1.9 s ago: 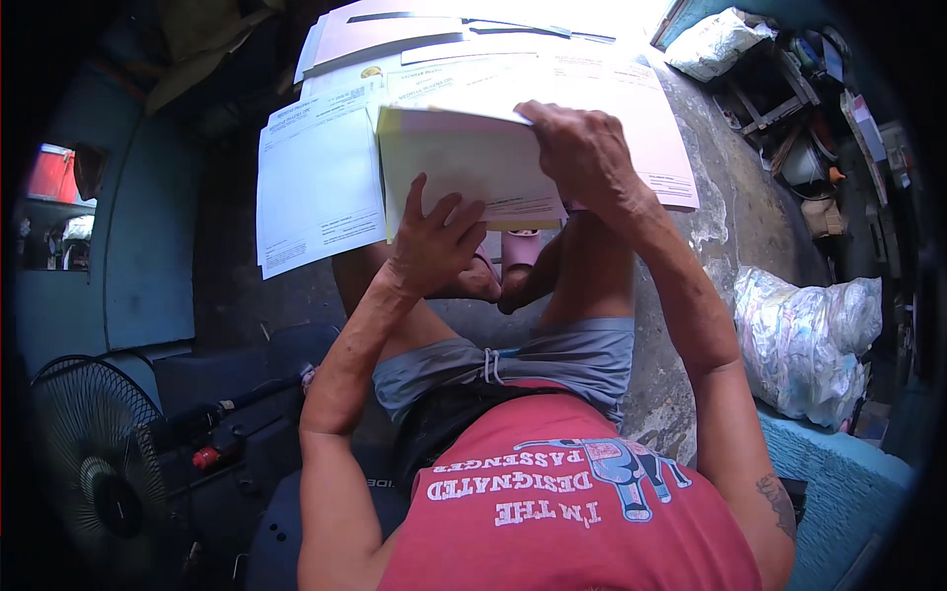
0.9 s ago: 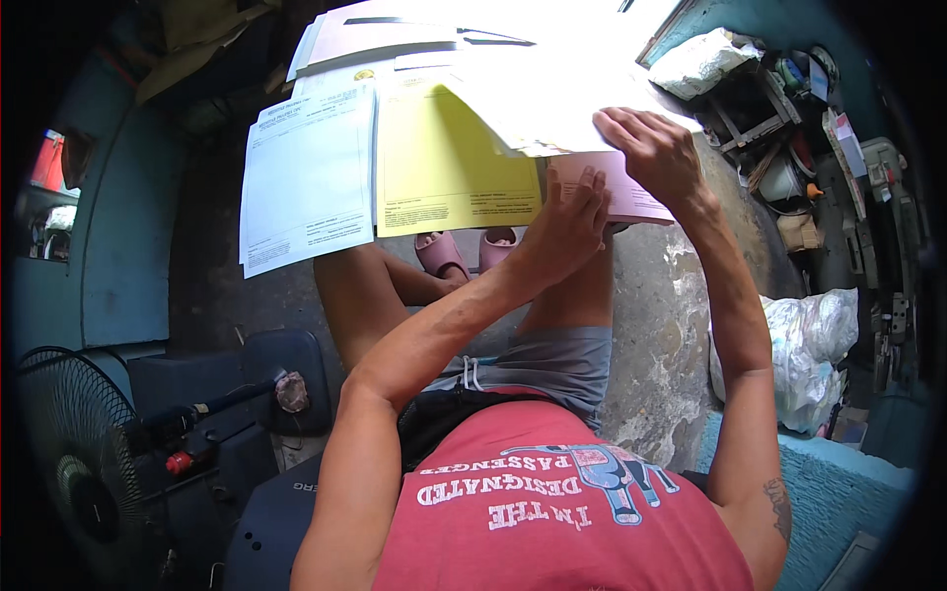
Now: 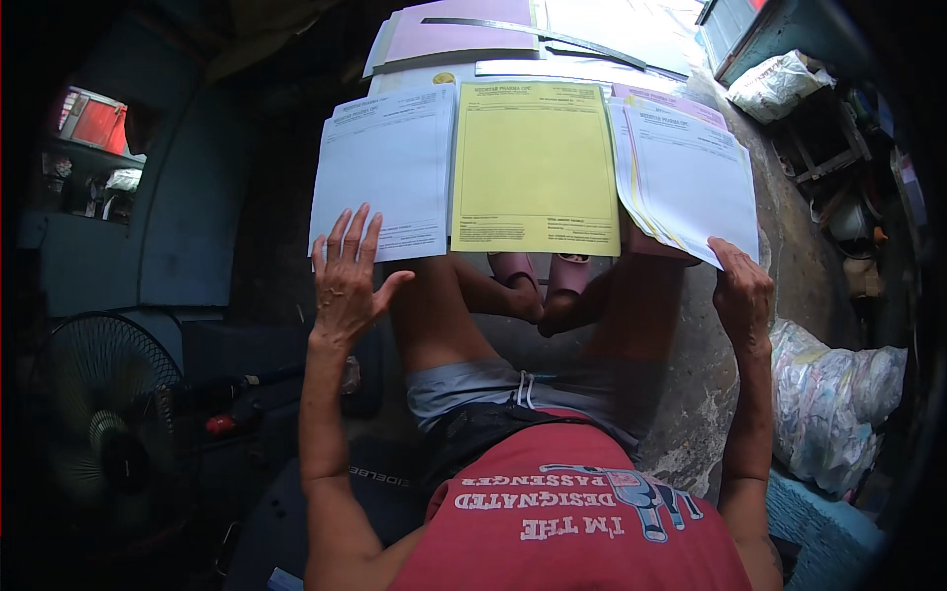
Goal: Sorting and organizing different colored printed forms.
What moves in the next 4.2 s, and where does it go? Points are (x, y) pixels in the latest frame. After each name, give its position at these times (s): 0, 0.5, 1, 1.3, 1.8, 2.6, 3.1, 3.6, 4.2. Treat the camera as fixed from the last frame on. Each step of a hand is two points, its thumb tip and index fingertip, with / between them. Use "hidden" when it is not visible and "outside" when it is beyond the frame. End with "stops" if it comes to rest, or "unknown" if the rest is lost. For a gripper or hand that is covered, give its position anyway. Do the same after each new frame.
bundle of collated white, yellow and pink forms: (685, 174) (686, 169) (713, 150) (609, 83) (530, 154) (658, 147) (678, 177) (709, 88) (579, 191)
white printed form: (385, 171) (381, 162) (534, 149) (528, 170) hidden hidden hidden hidden hidden
left hand: (401, 263)/(389, 223) (356, 210)/(354, 181) (512, 239)/(515, 221) (506, 253)/(506, 247) (501, 256)/(508, 231) (671, 265)/(675, 233) (671, 266)/(684, 240) (589, 134)/(557, 107) (498, 156)/(483, 166)
right hand: (729, 262)/(717, 241) (733, 254)/(720, 229) (749, 194)/(744, 180) (668, 128)/(660, 115) (556, 230)/(561, 217) (714, 207)/(701, 191) (705, 266)/(700, 239) (807, 145)/(800, 114) (660, 176)/(676, 151)

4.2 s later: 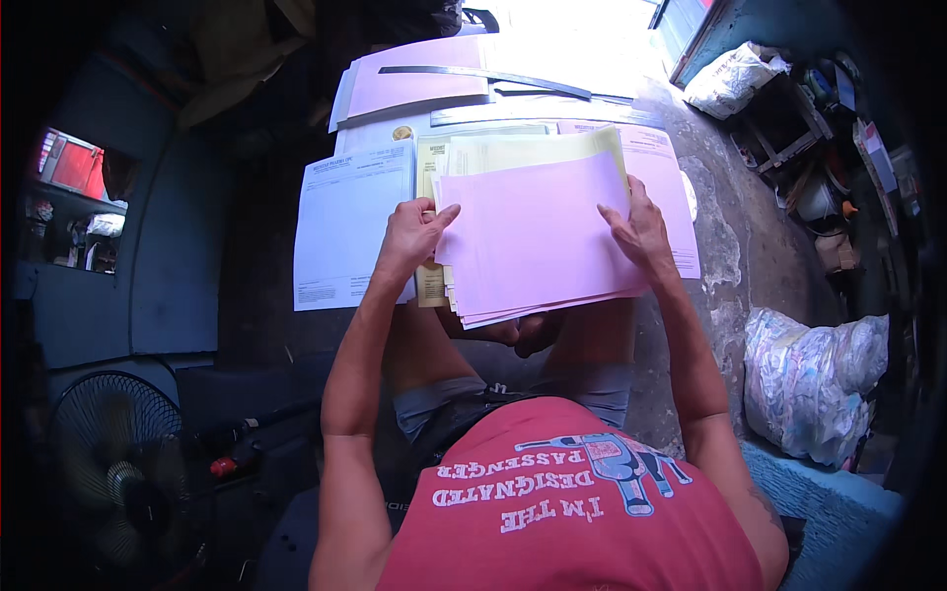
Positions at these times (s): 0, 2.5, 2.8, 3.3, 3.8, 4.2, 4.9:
bundle of collated white, yellow and pink forms: (536, 229) (490, 147) (485, 167) (490, 154) (479, 139) (494, 193) (490, 211)
left hand: (460, 206)/(448, 215) (384, 182)/(354, 149) (387, 166)/(393, 128) (412, 155)/(403, 135) (412, 157)/(409, 147) (417, 174)/(442, 187) (456, 185)/(440, 177)
right hand: (610, 205)/(625, 178) (611, 165)/(611, 136) (601, 144)/(617, 98) (580, 155)/(593, 129) (575, 150)/(608, 133) (548, 196)/(544, 183) (525, 178)/(525, 161)

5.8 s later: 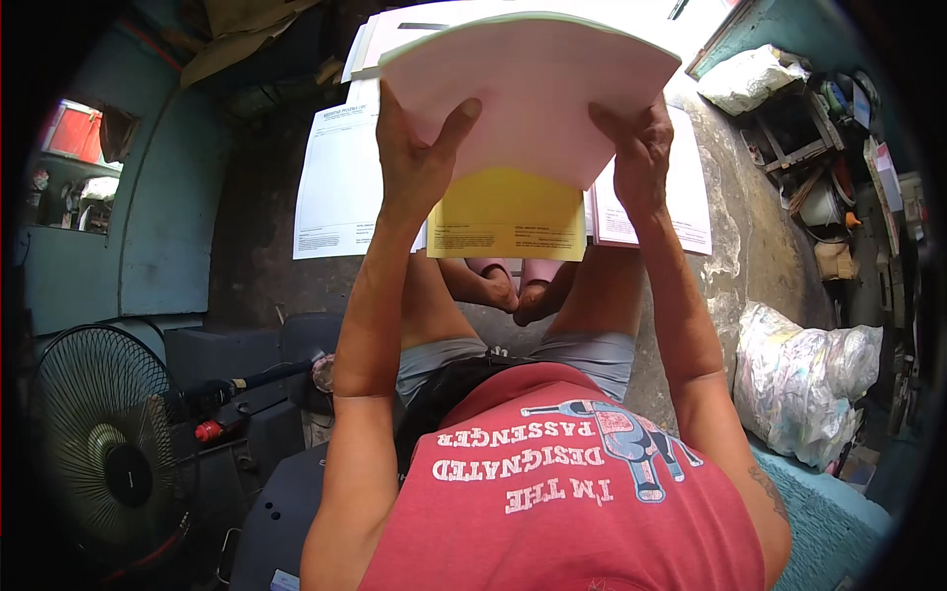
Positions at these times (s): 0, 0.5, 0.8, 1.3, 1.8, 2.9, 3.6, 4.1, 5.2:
bundle of collated white, yellow and pink forms: (525, 96) (464, 110) (452, 165) (493, 165) (496, 166) (477, 172) (460, 109) (457, 54) (433, 28)
pink printed form: (681, 192) (681, 192) (681, 192) (673, 178) (671, 190) (650, 162) stops
left hand: (452, 78)/(447, 66) (393, 112)/(390, 104) (369, 136)/(373, 154) (398, 165)/(394, 155) (394, 163)/(390, 156) (408, 174)/(399, 177) (378, 147)/(375, 137) (388, 84)/(382, 74) (379, 70)/(373, 54)
right hand: (597, 103)/(608, 84) (545, 146)/(551, 119) (544, 176)/(522, 150) (640, 172)/(663, 149) (652, 234)/(679, 213) (526, 152)/(532, 145) (570, 120)/(572, 114) (552, 92)/(551, 80) (488, 29)/(504, 26)

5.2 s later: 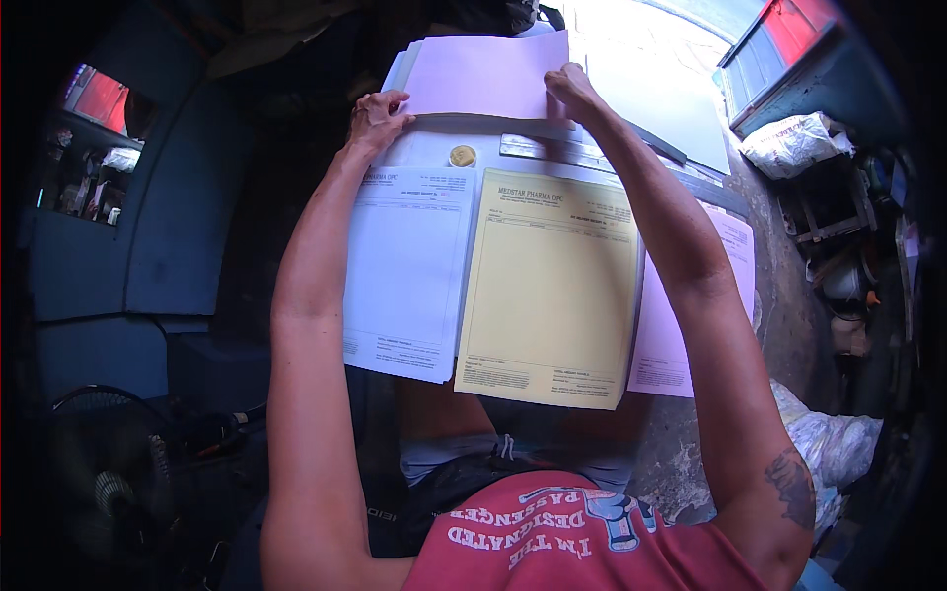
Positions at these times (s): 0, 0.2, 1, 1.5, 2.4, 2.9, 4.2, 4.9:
bundle of collated white, yellow and pink forms: (482, 77) (490, 78) (493, 81) (479, 98) stops
long metal ruler: (648, 137) (648, 137) (592, 105) (683, 81) (550, 106) stops
left hand: (413, 114)/(407, 93) (411, 114)/(408, 101) (411, 117)/(409, 107) (417, 113)/(413, 103) (411, 252)/(407, 190) (418, 416)/(378, 371) (347, 364)/(350, 348) (524, 386)/(541, 365)
right hand: (543, 79)/(561, 75) (544, 81)/(563, 78) (605, 115)/(604, 97) (738, 118)/(734, 116) (559, 203)/(565, 157) (459, 177)/(473, 132) (478, 421)/(483, 395) (561, 325)/(547, 301)

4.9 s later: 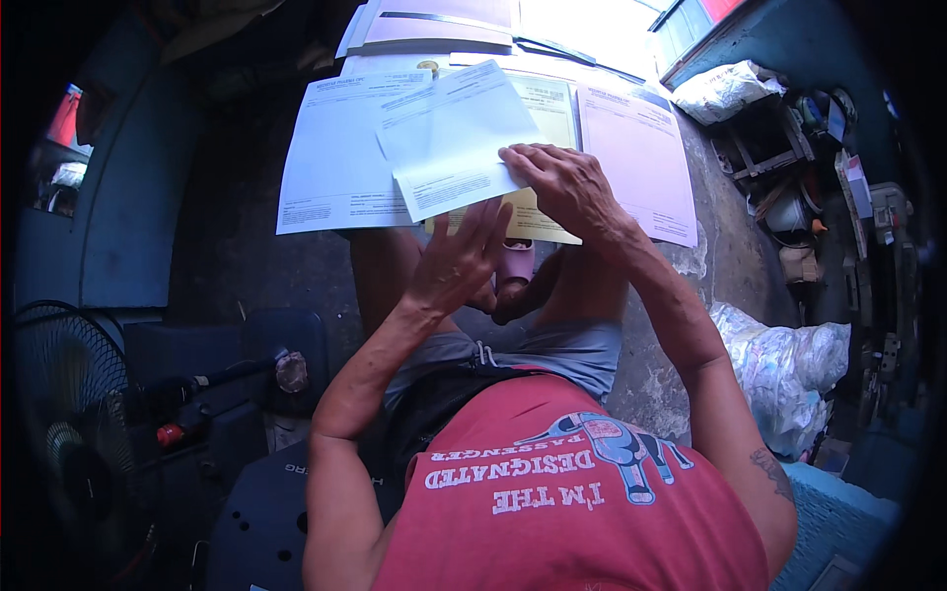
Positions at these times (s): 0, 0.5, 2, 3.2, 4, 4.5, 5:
bundle of collated white, yellow and pink forms: (462, 140) (498, 157) (633, 174) (644, 158) (508, 151) (594, 112) (631, 172)
white printed form: (343, 155) (343, 155) (356, 151) (483, 135) hidden hidden hidden
left hand: (495, 249)/(508, 221) (477, 240)/(487, 227) (426, 235)/(412, 195) (468, 215)/(493, 200) (484, 227)/(489, 216) (620, 256)/(630, 220) (620, 247)/(623, 235)
right hand: (522, 176)/(507, 152) (526, 234)/(523, 200) (673, 245)/(666, 226) (685, 201)/(679, 185) (538, 211)/(539, 200) (654, 150)/(644, 138) (658, 257)/(659, 229)

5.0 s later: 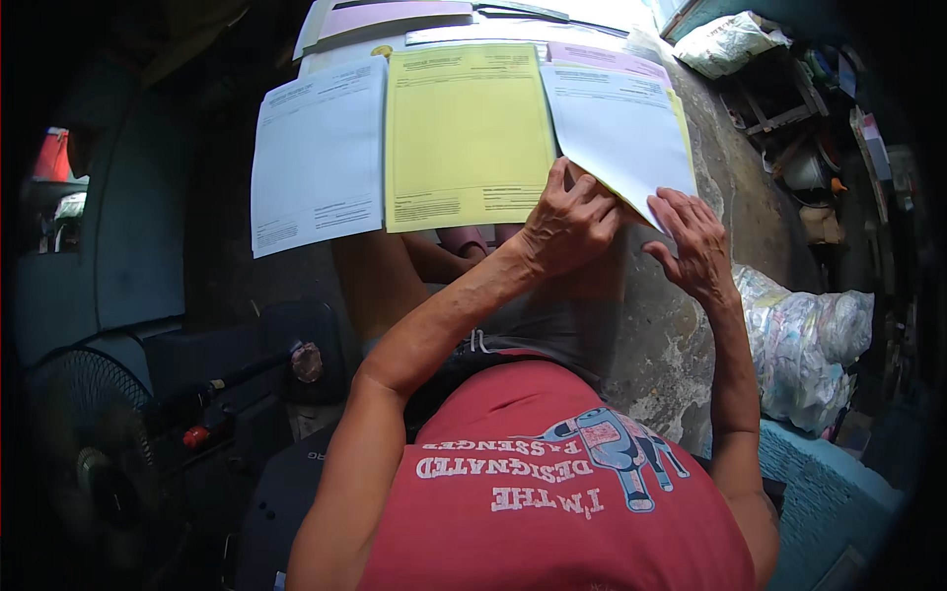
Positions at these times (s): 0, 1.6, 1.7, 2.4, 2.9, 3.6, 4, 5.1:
bundle of collated white, yellow and pink forms: (621, 136) (585, 86) (556, 79) (469, 104) (482, 100) (628, 130) (630, 132) (634, 101)
white printed form: (320, 157) (477, 139) (475, 140) hidden hidden hidden hidden hidden
white printed form: hidden (323, 151) (323, 151) (323, 151) (323, 151) (323, 151) (323, 151) (474, 103)
left hand: (613, 222)/(616, 207) (461, 225)/(463, 215) (461, 226)/(465, 216) (471, 175)/(476, 153) (447, 170)/(459, 148) (614, 222)/(623, 205) (544, 221)/(546, 184) (463, 205)/(465, 189)
right hand: (660, 229)/(659, 198) (629, 131)/(618, 111) (613, 127)/(600, 105) (511, 182)/(508, 164) (514, 178)/(518, 165) (679, 196)/(668, 177) (683, 218)/(672, 193) (675, 151)/(666, 135)

